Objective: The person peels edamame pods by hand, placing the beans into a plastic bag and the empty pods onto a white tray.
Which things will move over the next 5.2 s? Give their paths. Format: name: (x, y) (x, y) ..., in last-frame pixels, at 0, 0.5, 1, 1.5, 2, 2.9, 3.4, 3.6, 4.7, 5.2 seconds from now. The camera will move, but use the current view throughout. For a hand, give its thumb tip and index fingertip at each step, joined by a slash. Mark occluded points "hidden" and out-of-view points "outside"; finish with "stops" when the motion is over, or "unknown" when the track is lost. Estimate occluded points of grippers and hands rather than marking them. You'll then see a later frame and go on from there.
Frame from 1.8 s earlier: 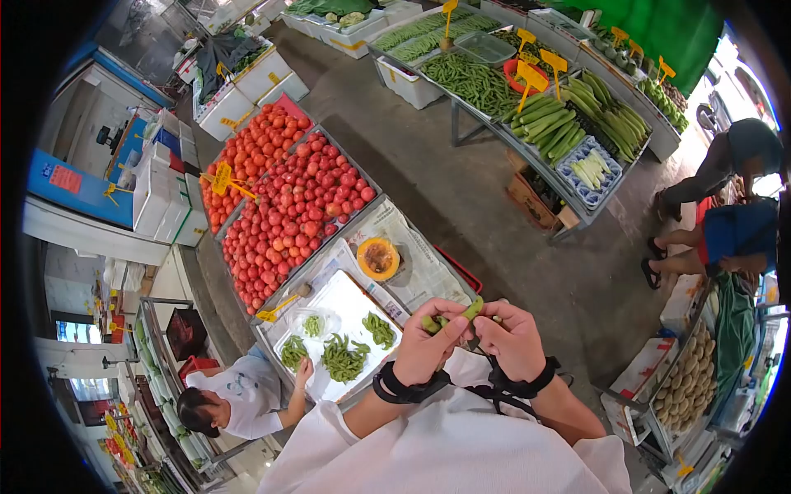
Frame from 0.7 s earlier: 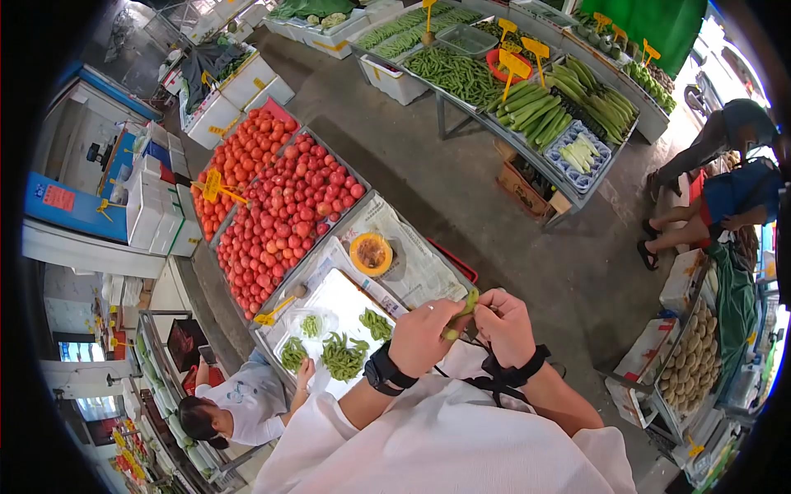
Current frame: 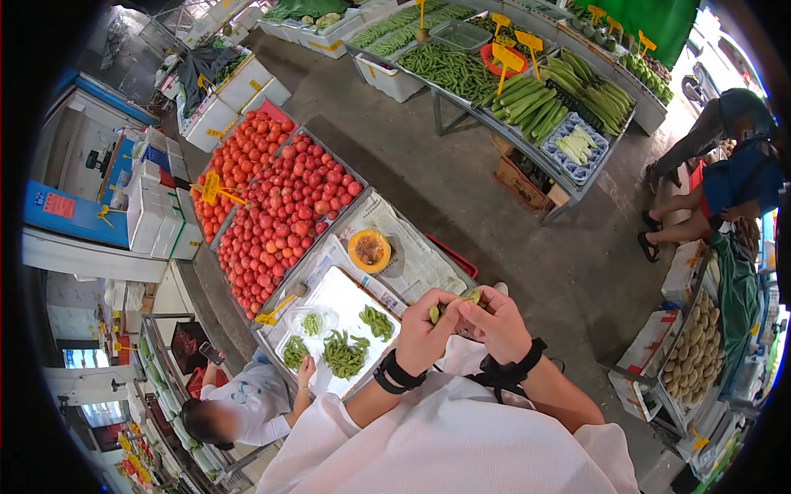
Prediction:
green edamame pod: (434, 315) (444, 317) (454, 317) (443, 312) (447, 319) hidden hidden hidden hidden hidden
green edamame pod: hidden hidden hidden hidden hidden hidden hidden (366, 329) (457, 318) (467, 324)
left hand: (456, 304)/(456, 306) (459, 309)/(456, 300) (467, 307)/(473, 288) (470, 306)/(481, 295) (465, 317)/(473, 309) (361, 328)/(364, 331) (358, 328)/(363, 328) (359, 311)/(374, 310) (480, 322)/(484, 316) (494, 322)/(493, 318)
right hand: (466, 306)/(469, 306) (473, 304)/(469, 302) (480, 305)/(477, 305) (483, 308)/(483, 310) (479, 317)/(481, 307) (497, 309)/(495, 322) (479, 316)/(473, 325) (447, 330)/(440, 332) (506, 320)/(502, 316) (506, 316)/(504, 316)

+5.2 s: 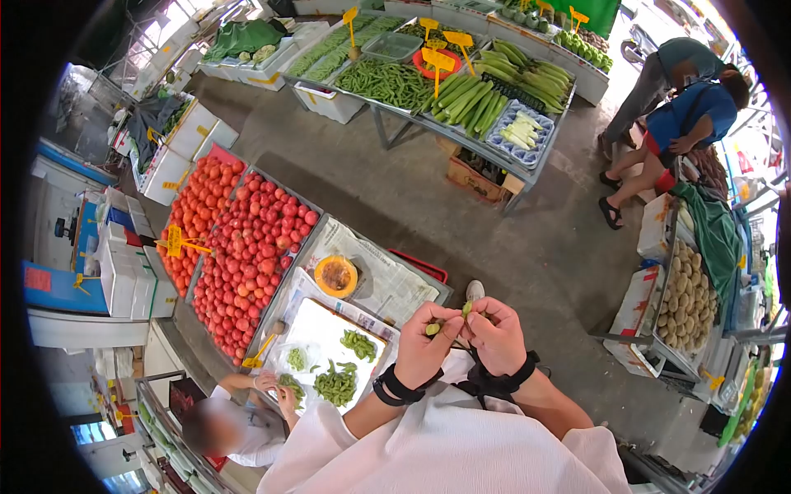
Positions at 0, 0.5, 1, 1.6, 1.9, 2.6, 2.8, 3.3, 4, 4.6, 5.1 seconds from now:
green edamame pod: (466, 309) (462, 301) (472, 307) (470, 303) (467, 304) (448, 294) hidden hidden hidden hidden (460, 303)
green edamame pod: (433, 329) (426, 323) (436, 323) (442, 316) (455, 327) (424, 300) (423, 300) (421, 296) (425, 289) stops
left hand: (458, 321)/(458, 318) (454, 312)/(452, 304) (462, 315)/(460, 314) (463, 313)/(457, 310) (464, 318)/(460, 299) (442, 302)/(443, 300) (439, 302)/(443, 305) (438, 301)/(442, 309) (442, 294)/(448, 298) (453, 285)/(456, 287) (448, 299)/(446, 291)
right hand: (470, 314)/(469, 314) (470, 307)/(463, 305) (476, 310)/(477, 309) (476, 303)/(472, 303) (473, 301)/(471, 302) (463, 297)/(457, 294) (447, 308)/(443, 293) (452, 315)/(446, 294) (457, 292)/(455, 285) (465, 289)/(457, 278) (466, 294)/(463, 299)

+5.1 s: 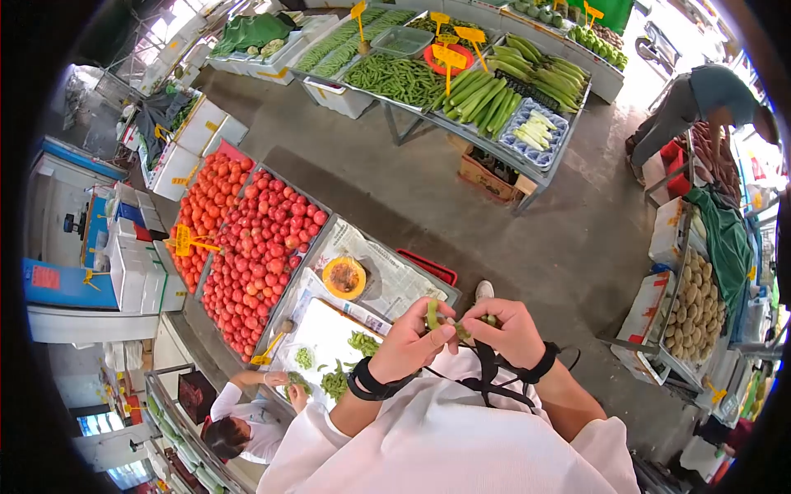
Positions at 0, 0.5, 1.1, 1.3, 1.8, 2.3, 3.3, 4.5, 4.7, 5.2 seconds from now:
green edamame pod: (433, 314) (430, 325) (427, 321) (427, 325) (427, 317) (432, 323) (423, 332) (335, 332) (381, 342) (465, 334)
left hand: (450, 327)/(449, 318) (448, 333)/(451, 329) (448, 326)/(449, 324) (450, 330)/(450, 328) (451, 322)/(452, 320) (456, 327)/(462, 323) (445, 334)/(444, 335) (348, 332)/(347, 322) (394, 351)/(384, 311) (450, 346)/(458, 337)
right hand: (469, 323)/(466, 326) (465, 331)/(465, 332) (462, 331)/(464, 328) (462, 331)/(464, 331) (464, 330)/(471, 327) (472, 324)/(476, 322) (455, 343)/(462, 348) (427, 343)/(422, 347) (401, 351)/(398, 342) (474, 333)/(462, 331)

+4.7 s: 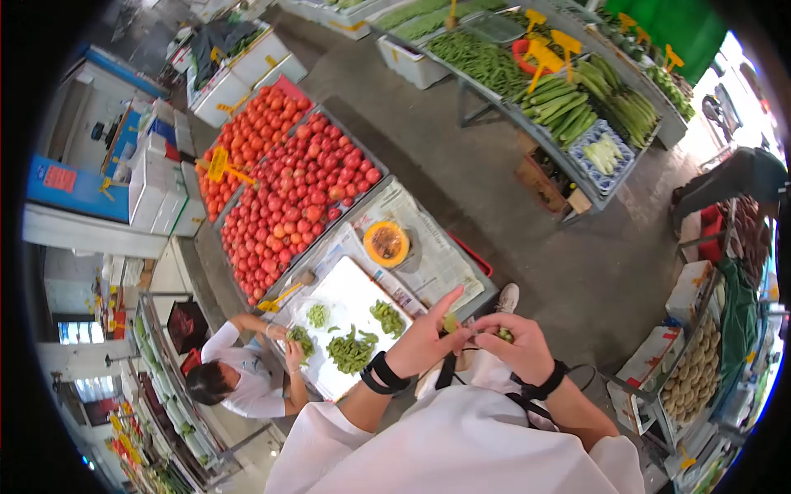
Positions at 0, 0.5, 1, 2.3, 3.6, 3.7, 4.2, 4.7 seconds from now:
green edamame pod: (450, 324) (555, 334) (558, 324) (535, 311) (539, 336) (537, 336) (525, 335) (524, 339)
left hand: (464, 336)/(461, 290) (538, 343)/(543, 335) (553, 337)/(546, 326) (533, 325)/(529, 314) (531, 327)/(527, 341) (524, 333)/(516, 344) (514, 328)/(511, 337) (508, 340)/(505, 348)
right hand: (480, 339)/(475, 328) (567, 334)/(555, 330) (564, 334)/(557, 330) (542, 316)/(540, 321) (535, 348)/(537, 337) (531, 352)/(535, 341) (543, 334)/(539, 333) (530, 349)/(528, 339)

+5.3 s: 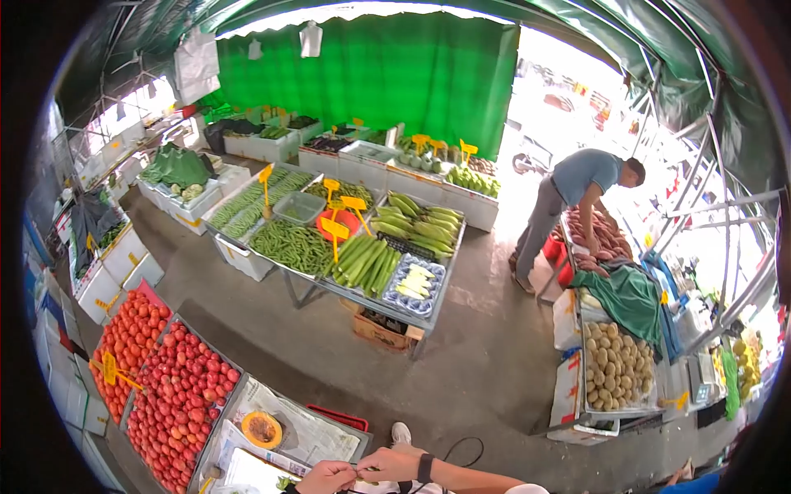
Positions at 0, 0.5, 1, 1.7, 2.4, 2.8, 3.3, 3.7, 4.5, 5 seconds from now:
left hand: (356, 471)/(356, 485) (338, 458)/(336, 462) (353, 461)/(354, 459) (357, 455)/(355, 461) (352, 449)/(351, 451) (360, 462)/(362, 461) (356, 457)/(363, 454) (331, 455)/(334, 444) outside (288, 488)/(293, 486)
right hand: (358, 477)/(362, 478) (366, 451)/(363, 454) (363, 454)/(362, 455) (361, 455)/(358, 457) (354, 459)/(357, 456) (362, 471)/(363, 468) (363, 469)/(371, 470) (349, 461)/(344, 453) (366, 459)/(365, 469) (349, 475)/(345, 480)

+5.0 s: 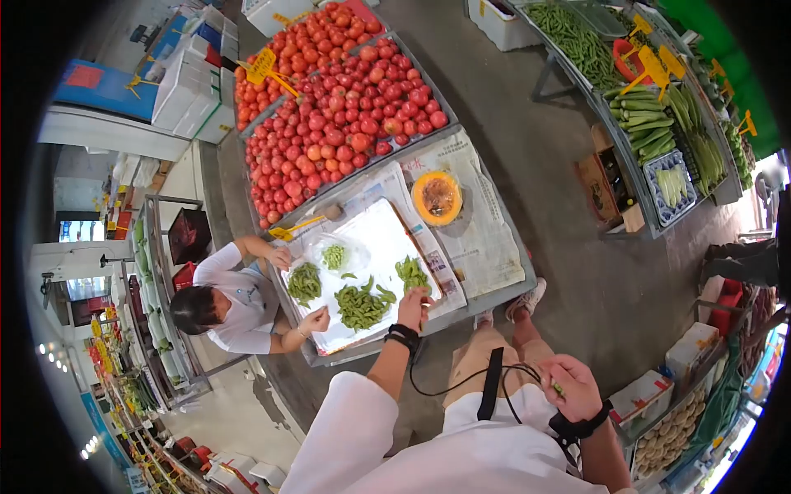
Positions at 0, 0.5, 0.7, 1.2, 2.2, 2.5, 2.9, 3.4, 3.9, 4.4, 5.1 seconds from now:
handful of edamame pods: hidden hidden (539, 370) (479, 316) hidden hidden hidden (527, 256) (644, 338) (633, 361) (640, 386)
green edamame pod: hidden hidden hidden (546, 355) (550, 312) (552, 308) (563, 308) (593, 304) (673, 340) (683, 361) (679, 370)
left hand: (420, 290)/(427, 290) (536, 338)/(547, 337) (549, 338)/(557, 337) (488, 288)/(490, 292) (433, 250)/(429, 250) (431, 250)/(426, 245) (456, 235)/(452, 228) (530, 249)/(531, 253) (659, 317)/(661, 320) (654, 318)/(654, 342) (656, 392)/(661, 373)
right hand: (555, 367)/(543, 369) (521, 390)/(521, 387) (536, 390)/(539, 389) (541, 367)/(546, 370) (547, 319)/(550, 323) (553, 314)/(549, 316) (563, 313)/(561, 316) (591, 315)/(590, 318) (668, 354)/(660, 356) (676, 375)/(669, 375) (669, 385)/(663, 387)

